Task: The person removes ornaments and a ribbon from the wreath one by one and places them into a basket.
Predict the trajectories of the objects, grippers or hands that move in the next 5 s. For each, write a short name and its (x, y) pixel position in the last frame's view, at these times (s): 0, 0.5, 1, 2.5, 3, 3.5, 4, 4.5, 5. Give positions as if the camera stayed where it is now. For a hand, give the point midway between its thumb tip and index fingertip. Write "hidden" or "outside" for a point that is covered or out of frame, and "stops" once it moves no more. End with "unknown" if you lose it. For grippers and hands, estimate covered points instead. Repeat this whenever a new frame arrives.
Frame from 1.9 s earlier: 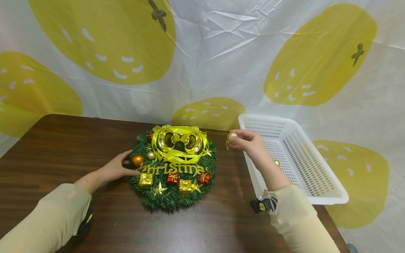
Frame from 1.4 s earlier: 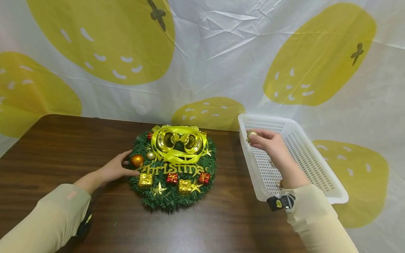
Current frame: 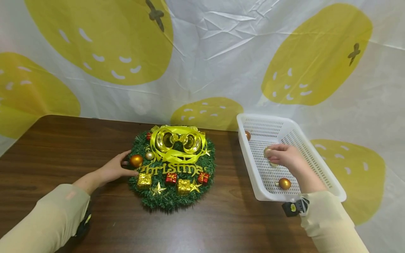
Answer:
small gold ball ornament: (268, 153) (267, 164) stops
right hand: (264, 150) (262, 145) (241, 133) (174, 134) (158, 138) (150, 144) (150, 146) (152, 150) (150, 154)

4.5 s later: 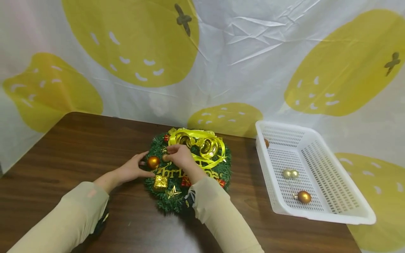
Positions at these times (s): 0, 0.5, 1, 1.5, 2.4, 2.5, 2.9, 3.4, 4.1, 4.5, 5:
small gold ball ornament: (166, 157) (165, 159) (166, 153) (169, 148) (180, 139) (182, 138) (191, 138) (211, 135) (251, 133) (269, 135) (278, 143)
right hand: (169, 152) (166, 155) (168, 150) (170, 145) (180, 137) (181, 136) (190, 135) (209, 134) (247, 131) (264, 133) (273, 141)

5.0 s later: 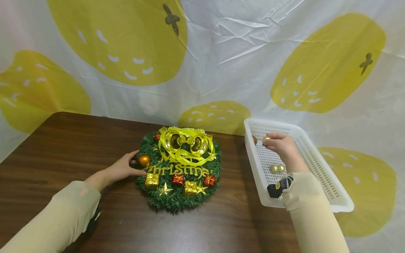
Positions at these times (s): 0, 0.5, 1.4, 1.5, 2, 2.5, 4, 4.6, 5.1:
small gold ball ornament: (266, 140) (269, 148) (272, 162) stops
right hand: (261, 138) (264, 145) (262, 131) (258, 128) (229, 122) (199, 126) (155, 146) (149, 153) (147, 157)

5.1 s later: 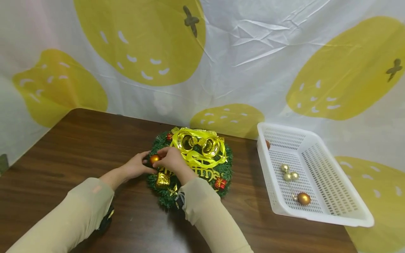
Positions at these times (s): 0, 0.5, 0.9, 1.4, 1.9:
orange ball ornament: (155, 160) (155, 157) (160, 150) (166, 144) (171, 141)
right hand: (159, 157) (160, 155) (165, 149) (170, 142) (176, 138)

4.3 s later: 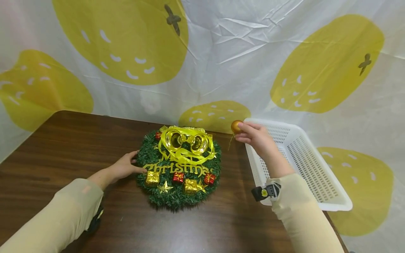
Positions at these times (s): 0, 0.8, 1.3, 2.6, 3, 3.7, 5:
orange ball ornament: (237, 126) (267, 127) (276, 138) (269, 150) (272, 152) hidden hidden
right hand: (239, 125) (267, 126) (273, 135) (266, 149) (267, 150) (258, 132) (223, 137)

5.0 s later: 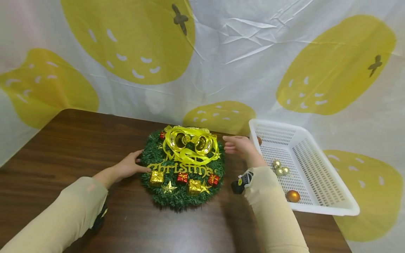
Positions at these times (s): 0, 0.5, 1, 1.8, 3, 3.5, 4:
yellow satin ribbon: (191, 146) (191, 146) (191, 146) (191, 147) (199, 139) (204, 134) (215, 132)
right hand: (227, 137) (224, 143) (219, 144) (218, 144) (230, 132) (235, 127) (248, 123)

